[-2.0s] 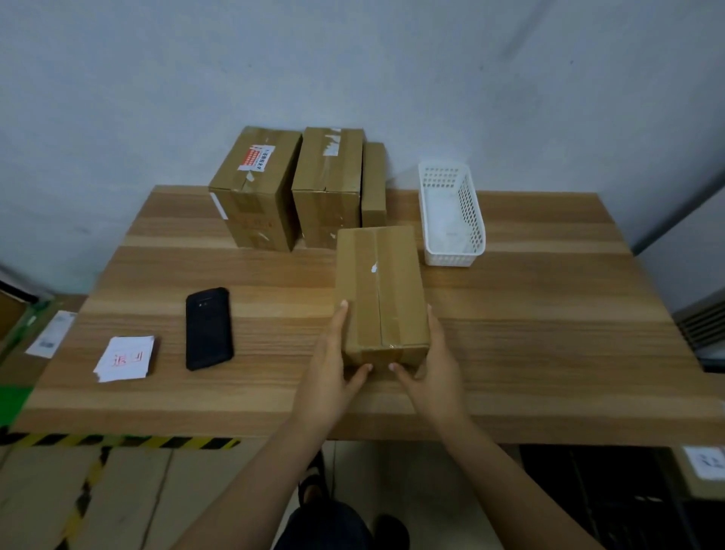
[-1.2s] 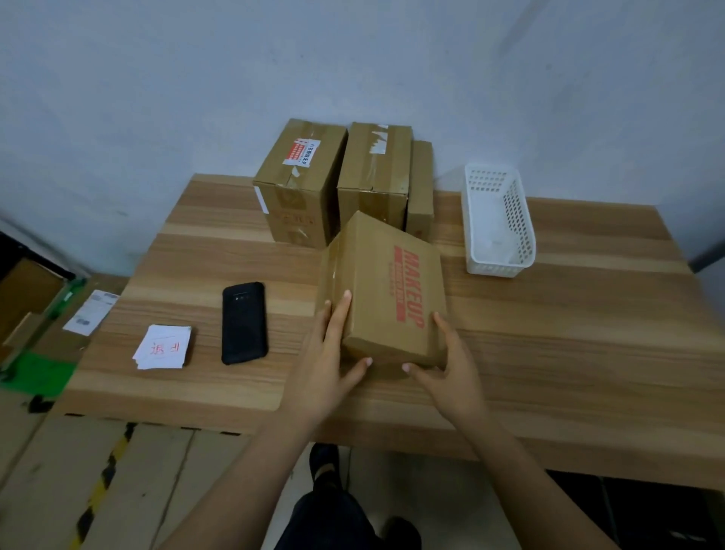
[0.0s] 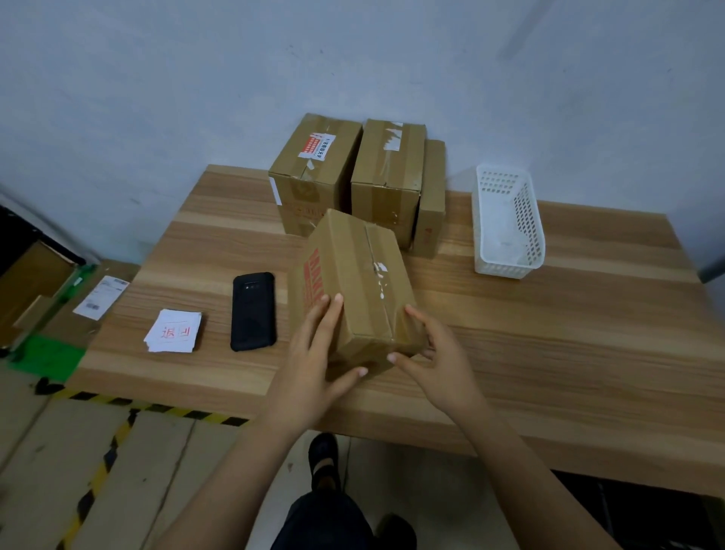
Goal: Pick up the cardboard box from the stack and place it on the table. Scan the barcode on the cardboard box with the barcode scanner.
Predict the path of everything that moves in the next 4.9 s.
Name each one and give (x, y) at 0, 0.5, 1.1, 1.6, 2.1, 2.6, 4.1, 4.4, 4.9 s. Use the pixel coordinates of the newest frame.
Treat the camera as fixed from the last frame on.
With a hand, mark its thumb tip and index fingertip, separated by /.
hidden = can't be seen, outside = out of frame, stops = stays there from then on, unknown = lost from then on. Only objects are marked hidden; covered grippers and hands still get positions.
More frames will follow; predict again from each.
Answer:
cardboard box with shipping label: (356, 289) (392, 290) (348, 282) (374, 295) (373, 300) (376, 304) (385, 325) stops
left hand: (366, 367)/(335, 292) (376, 359)/(360, 307) (328, 351)/(309, 289) (348, 353)/(324, 295) (351, 366)/(318, 332) (341, 321)/(307, 291) (316, 321)/(305, 296) (231, 307)/(224, 287) (183, 310)/(185, 298)
right hand: (390, 358)/(406, 307) (423, 352)/(425, 304) (372, 356)/(392, 299) (397, 361)/(404, 317) (419, 270)/(428, 244) (431, 307)/(446, 288) (412, 331)/(428, 320) (291, 289)/(299, 280) (222, 313)/(272, 299)

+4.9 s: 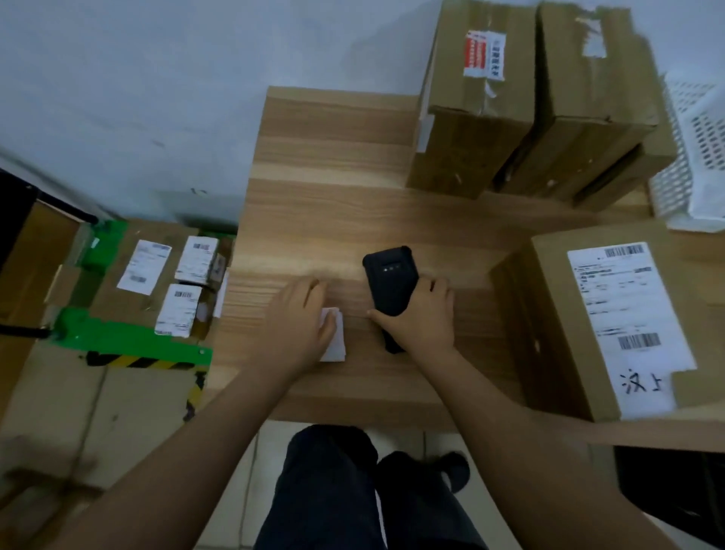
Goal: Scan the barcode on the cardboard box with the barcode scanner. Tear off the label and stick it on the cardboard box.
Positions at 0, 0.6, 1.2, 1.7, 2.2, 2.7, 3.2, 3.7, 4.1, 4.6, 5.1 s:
black handheld barcode scanner: (394, 295) (547, 188) outside outside outside (585, 247) (399, 281) (402, 294) (402, 301) stops
white sticker label with red characters: (332, 335) (332, 335) (332, 335) (332, 335) (332, 335) (332, 335) (332, 335) (332, 335) (313, 329) (324, 314) (335, 303)
left hand: (329, 312)/(318, 292) (471, 216)/(468, 176) (643, 248)/(631, 206) (647, 281)/(628, 242) (630, 281)/(624, 248) (530, 286)/(481, 256) (321, 324)/(303, 303) (319, 348)/(310, 320) (315, 337)/(302, 307) (312, 318)/(297, 290) (309, 319)/(291, 295)
right hand: (368, 307)/(418, 282) (522, 231)/(594, 175) outside outside outside (618, 303)/(629, 205) (385, 300)/(423, 263) (342, 309)/(366, 274) (320, 314)/(331, 307) (332, 300)/(337, 297) (344, 289)/(349, 290)

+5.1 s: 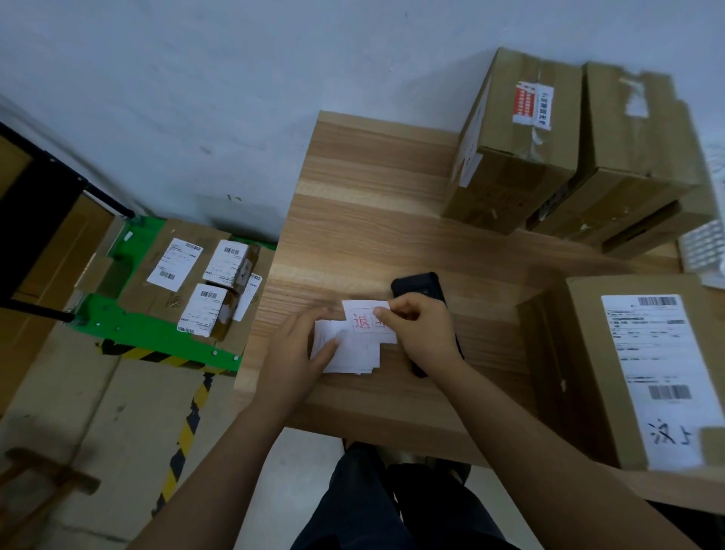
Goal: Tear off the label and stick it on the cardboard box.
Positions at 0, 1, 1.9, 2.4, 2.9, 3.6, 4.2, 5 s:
white sticker label with red characters: (370, 321) outside outside outside hidden hidden outside outside
left hand: (343, 334)/(327, 308) outside outside outside unknown
right hand: (379, 309)/(383, 310) outside outside outside outside outside outside outside

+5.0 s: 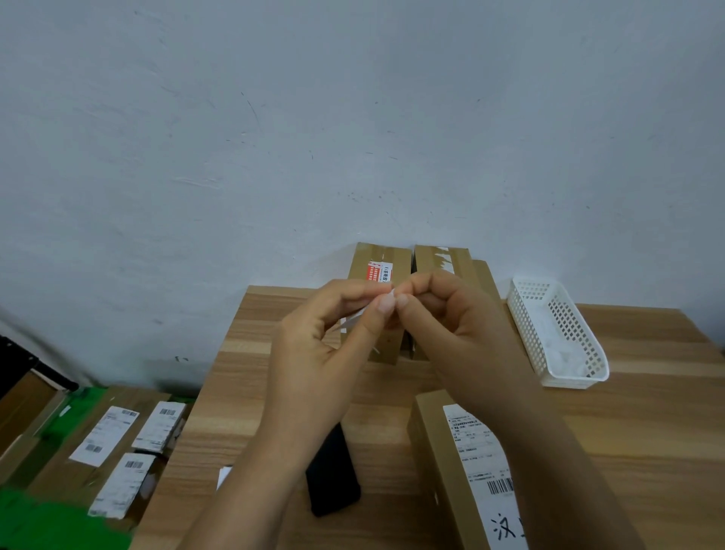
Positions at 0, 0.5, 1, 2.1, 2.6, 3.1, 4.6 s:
white sticker label with red characters: (360, 313) (385, 299) (489, 320) (510, 360) (529, 447) (566, 516) (560, 521)
translucent sticker backing paper: hidden (427, 304) (579, 340) hidden hidden hidden hidden
left hand: (391, 298)/(397, 286) (351, 279)/(364, 289) (466, 318)/(474, 323) (510, 387)/(519, 373) (515, 476)/(513, 465) outside/(528, 515) outside/(533, 498)
right hand: (393, 299)/(384, 304) (458, 310)/(446, 316) (615, 355)/(606, 357) (530, 362)/(526, 362) (559, 452)/(564, 470) (598, 520)/(598, 537) (575, 543)/(546, 489)

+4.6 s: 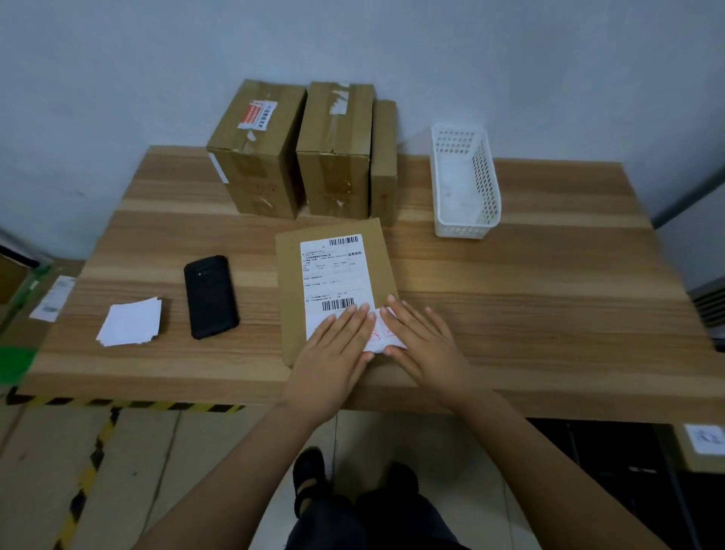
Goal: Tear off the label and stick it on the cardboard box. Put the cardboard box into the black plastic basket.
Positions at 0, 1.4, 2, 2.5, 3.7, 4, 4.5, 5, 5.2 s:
cardboard box with shipping label: (336, 289) outside outside outside outside outside outside outside outside
white sticker label with red characters: (383, 330) outside hidden hidden outside outside outside outside outside
left hand: (369, 351)/(367, 315) outside outside outside outside outside outside outside outside

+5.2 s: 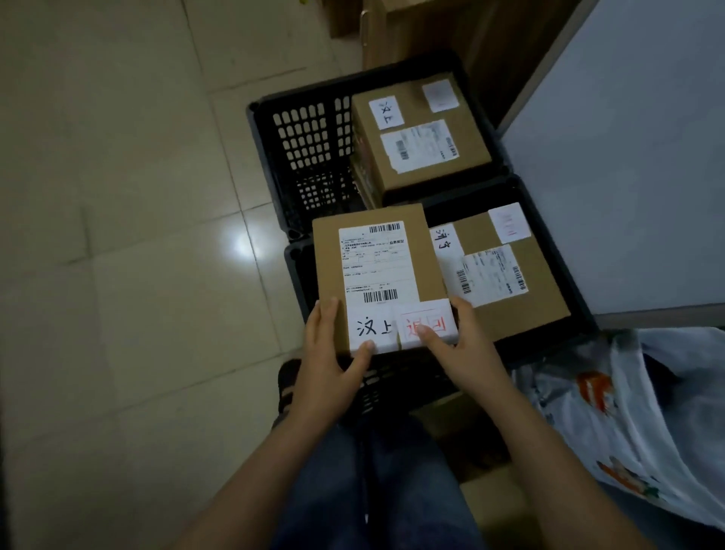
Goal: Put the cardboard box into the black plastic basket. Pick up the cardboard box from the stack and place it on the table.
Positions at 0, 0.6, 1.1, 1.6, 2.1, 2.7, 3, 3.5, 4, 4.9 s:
cardboard box with shipping label: (378, 280) (370, 293) (363, 288) (383, 291) (383, 291) hidden hidden hidden hidden hidden
white sticker label with red characters: (426, 323) (409, 319) (405, 319) (395, 332) hidden hidden hidden hidden hidden hidden
left hand: (369, 342)/(332, 294) (373, 342)/(346, 310) (368, 341)/(347, 312) (258, 304)/(247, 264) outside outside outside outside outside outside
right hand: (420, 326)/(435, 296) (408, 323)/(419, 285) (401, 327)/(403, 297) (286, 280)/(287, 249) outside outside outside outside outside outside

